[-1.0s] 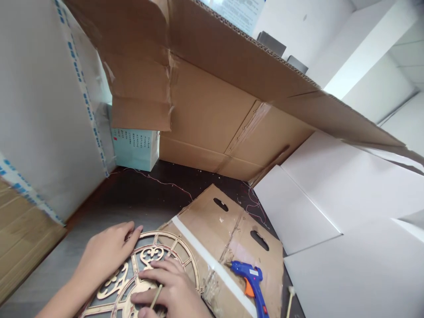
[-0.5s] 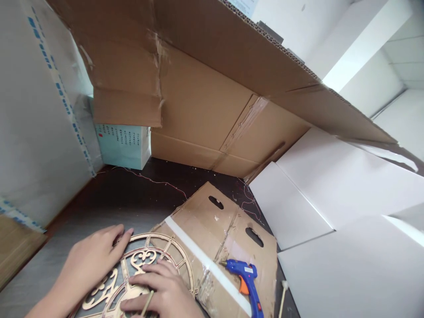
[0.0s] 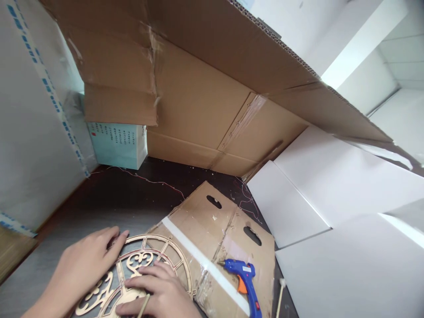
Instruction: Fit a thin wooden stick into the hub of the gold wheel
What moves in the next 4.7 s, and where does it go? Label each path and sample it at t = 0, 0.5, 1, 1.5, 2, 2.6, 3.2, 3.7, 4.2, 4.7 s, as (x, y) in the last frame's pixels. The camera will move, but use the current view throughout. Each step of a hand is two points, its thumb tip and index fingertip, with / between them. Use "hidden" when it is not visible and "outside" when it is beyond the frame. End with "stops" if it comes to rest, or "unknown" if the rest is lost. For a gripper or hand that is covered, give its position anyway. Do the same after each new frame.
thin wooden stick: (144, 306) (143, 306) (143, 307) (144, 308) (142, 314) outside outside outside outside outside
gold ornate wheel: (127, 311) (126, 309) (128, 309) (126, 313) (126, 309) (132, 300) (134, 300) stops
left hand: (126, 233)/(120, 243) (126, 233)/(119, 243) (127, 234)/(120, 243) (128, 233)/(118, 247) (127, 236)/(116, 249) (124, 241)/(118, 247) stops
right hand: outside/(114, 312) outside/(112, 313) outside/(111, 316) outside outside outside outside outside outside outside

